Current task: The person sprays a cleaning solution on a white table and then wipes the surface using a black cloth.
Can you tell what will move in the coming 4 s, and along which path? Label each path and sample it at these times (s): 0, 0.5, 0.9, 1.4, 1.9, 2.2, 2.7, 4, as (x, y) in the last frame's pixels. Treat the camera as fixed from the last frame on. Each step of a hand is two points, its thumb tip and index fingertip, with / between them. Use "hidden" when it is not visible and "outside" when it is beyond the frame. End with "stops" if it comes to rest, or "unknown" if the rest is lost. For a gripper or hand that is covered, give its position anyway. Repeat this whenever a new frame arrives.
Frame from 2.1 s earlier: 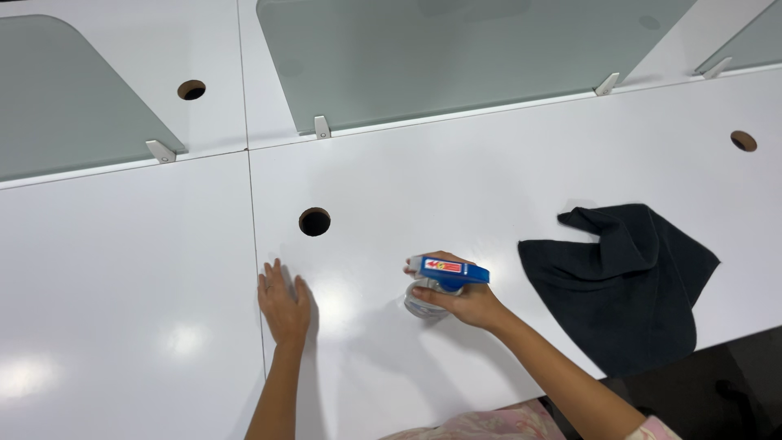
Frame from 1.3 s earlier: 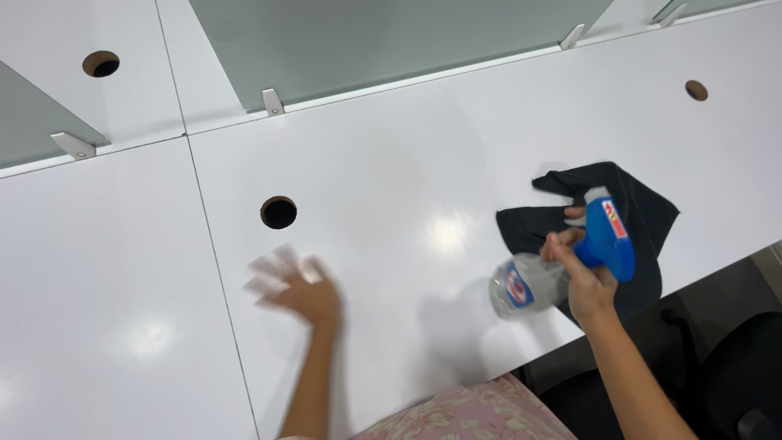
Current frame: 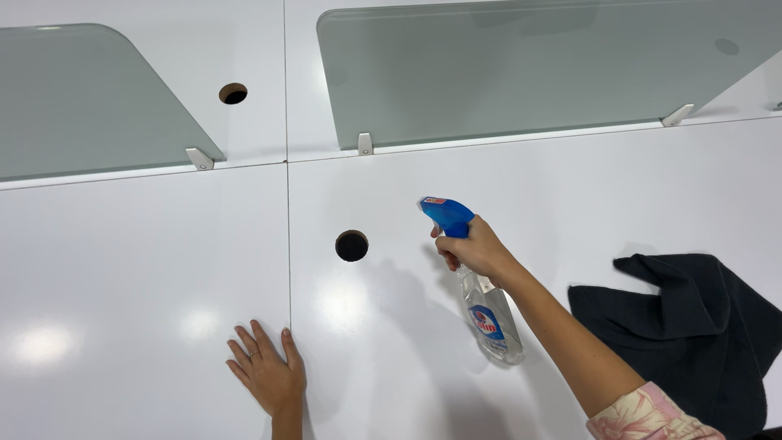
clear spray bottle with blue trigger head: (474, 279) (517, 315) (515, 414) outside outside outside outside (115, 364)
black cloth: (684, 336) (684, 336) (684, 336) (684, 336) (684, 336) (684, 336) (684, 336) (698, 357)
left hand: (286, 333)/(252, 324) (284, 327)/(253, 318) (281, 322)/(249, 312) (281, 324)/(252, 312) (277, 332)/(251, 314) (279, 333)/(253, 316) (388, 364)/(349, 312) (164, 342)/(133, 351)
right hand: (442, 248)/(438, 242) (477, 278)/(476, 274) (462, 381)/(456, 370) outside/(485, 432) outside outside/(538, 428) (514, 418)/(501, 392) (599, 347)/(616, 327)

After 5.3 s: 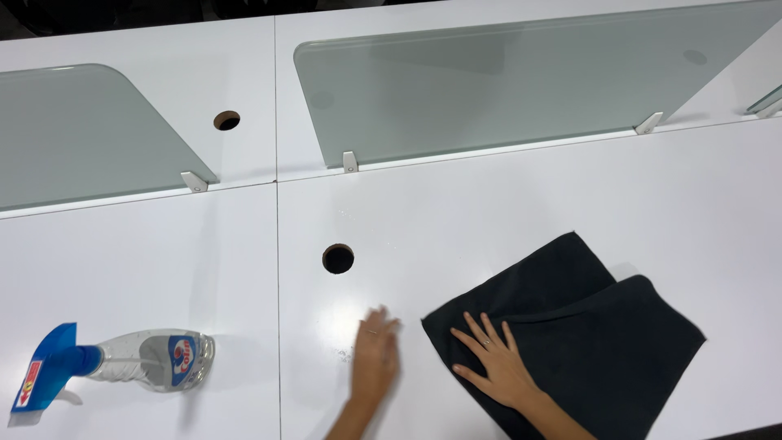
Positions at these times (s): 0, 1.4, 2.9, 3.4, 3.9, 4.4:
black cloth: (568, 340) (538, 286) (396, 205) (462, 215) (532, 235) (415, 215)
left hand: (391, 334)/(392, 318) (282, 241)/(270, 222) (286, 232)/(274, 222) (281, 231)/(270, 221) (281, 232)/(269, 222) (286, 228)/(274, 218)
right hand: (452, 368)/(453, 330) (443, 296)/(436, 271) (305, 215)/(308, 190) (421, 205)/(423, 182) (495, 194)/(512, 178) (330, 229)/(328, 207)

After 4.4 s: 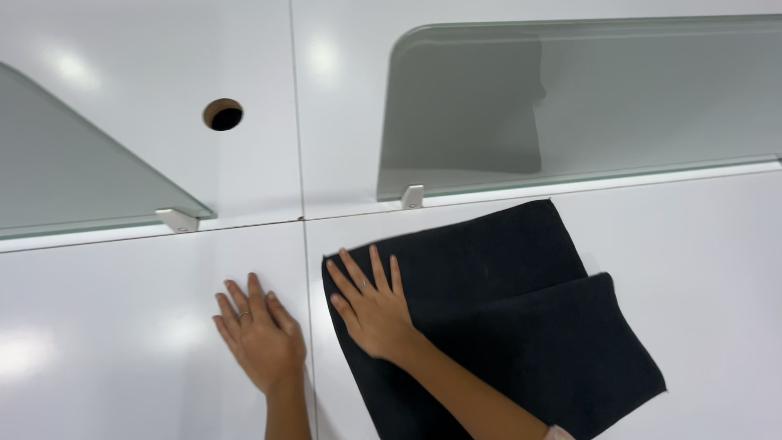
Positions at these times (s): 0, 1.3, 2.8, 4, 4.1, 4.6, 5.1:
black cloth: (489, 324) (500, 314) (443, 319) (479, 409) (474, 407) (449, 392) (528, 406)
left hand: (270, 296)/(252, 276) (261, 298)/(241, 277) (252, 294)/(234, 272) (232, 288)/(213, 267) (232, 289)/(211, 268) (230, 290)/(210, 268) (228, 282)/(210, 262)
right hand: (336, 298)/(333, 260) (435, 222)/(443, 192) (288, 277)/(286, 239) outside outside (291, 370)/(289, 325) (483, 351)/(491, 313)

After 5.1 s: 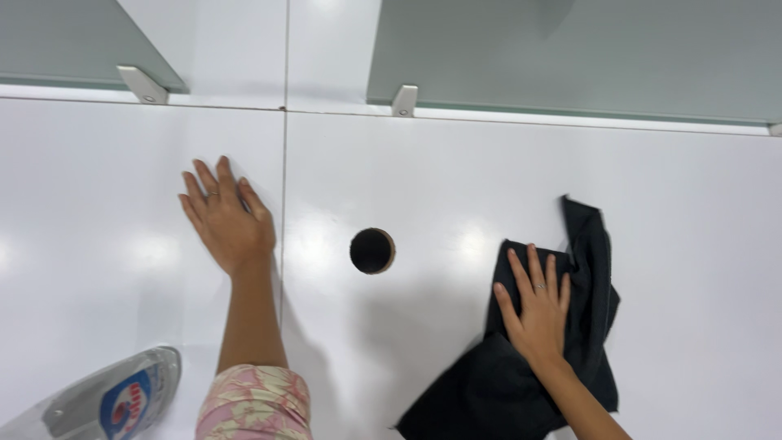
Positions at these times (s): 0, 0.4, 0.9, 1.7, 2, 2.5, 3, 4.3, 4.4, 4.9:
black cloth: (532, 342) (528, 342) (531, 340) (524, 337) (498, 392) (448, 372) (437, 378) (658, 408) (654, 415) (478, 439)
left hand: (242, 182)/(224, 160) (243, 178)/(226, 156) (251, 186)/(232, 161) (254, 282)/(252, 259) (256, 282)/(253, 261) (262, 282)/(256, 260) (256, 280)/(248, 259) (252, 358)/(251, 325) (250, 359)/(250, 327) (249, 369)/(252, 335)
right hand: (492, 287)/(506, 252) (493, 277)/(507, 245) (496, 268)/(513, 235) (490, 269)/(506, 237) (411, 343)/(423, 302) (307, 333)/(306, 285) (282, 331)/(285, 286) (601, 349)/(620, 315) (593, 352)/(616, 319) outside/(331, 395)

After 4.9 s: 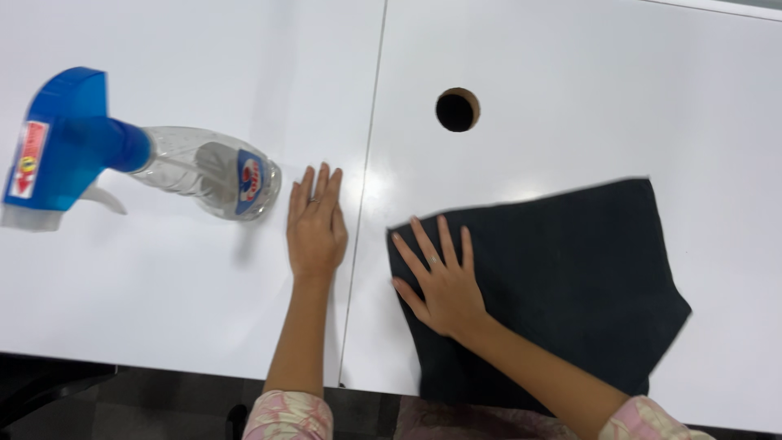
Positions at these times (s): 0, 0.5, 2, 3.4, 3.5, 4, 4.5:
black cloth: (535, 293) (503, 284) (686, 309) (715, 337) (715, 333) (703, 317) (705, 320)
left hand: (330, 199)/(337, 168) (325, 203)/(332, 174) (339, 184)/(343, 161) (344, 179)/(348, 158) stops
right hand: (397, 282)/(399, 235) (360, 279)/(354, 235) (561, 266)/(582, 231) (659, 339)/(649, 312) (675, 330)/(662, 307) (596, 328)/(584, 300) (706, 388)/(691, 389)

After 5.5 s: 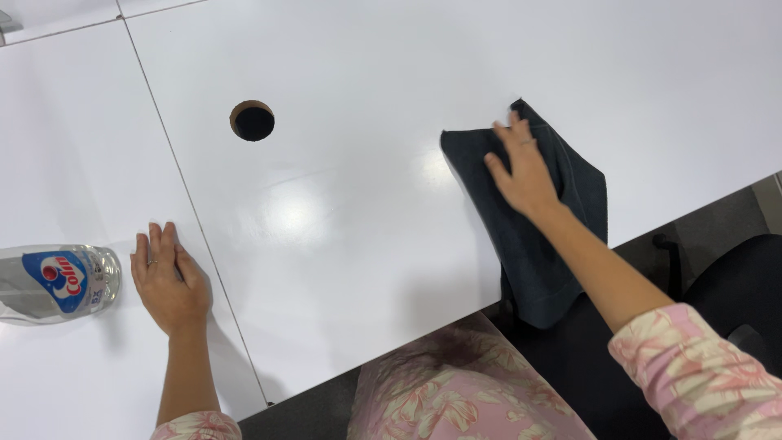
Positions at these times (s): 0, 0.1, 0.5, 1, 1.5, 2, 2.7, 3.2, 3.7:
black cloth: (535, 208) (533, 204) (512, 213) (463, 226) (442, 231) (421, 205) (403, 176) (399, 173) (398, 193)
left hand: (176, 249)/(172, 225) (176, 248)/(172, 224) (176, 253)/(172, 228) (163, 259)/(154, 233) (170, 259)/(167, 235) (175, 255)/(169, 228) (192, 251)/(184, 223) (195, 248)/(189, 222) (199, 262)/(182, 231)
right hand: (487, 165)/(496, 131) (475, 194)/(481, 161) (467, 209)/(457, 197) (385, 246)/(384, 211) (354, 246)/(355, 207) (322, 217)/(326, 178) (315, 196)/(321, 158) (313, 192)/(320, 156) (309, 198)/(316, 162)

